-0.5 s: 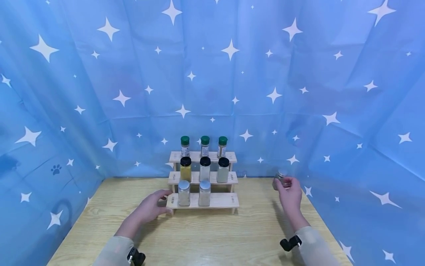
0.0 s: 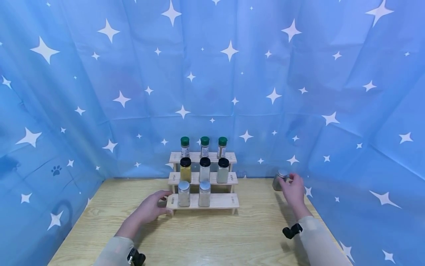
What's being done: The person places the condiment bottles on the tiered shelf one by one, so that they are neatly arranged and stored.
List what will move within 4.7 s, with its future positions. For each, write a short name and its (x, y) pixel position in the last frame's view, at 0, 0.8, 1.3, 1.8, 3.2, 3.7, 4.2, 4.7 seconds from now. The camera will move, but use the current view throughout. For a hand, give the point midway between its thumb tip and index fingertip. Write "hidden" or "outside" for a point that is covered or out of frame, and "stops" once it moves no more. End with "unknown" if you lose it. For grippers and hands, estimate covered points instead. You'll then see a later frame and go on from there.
glass spice jar with silver lid: (279, 182) (279, 181) (279, 181) (276, 182) (245, 191) (232, 194) (225, 195) (224, 194)
right hand: (290, 176) (288, 173) (287, 174) (283, 175) (250, 184) (237, 186) (229, 187) (227, 188)

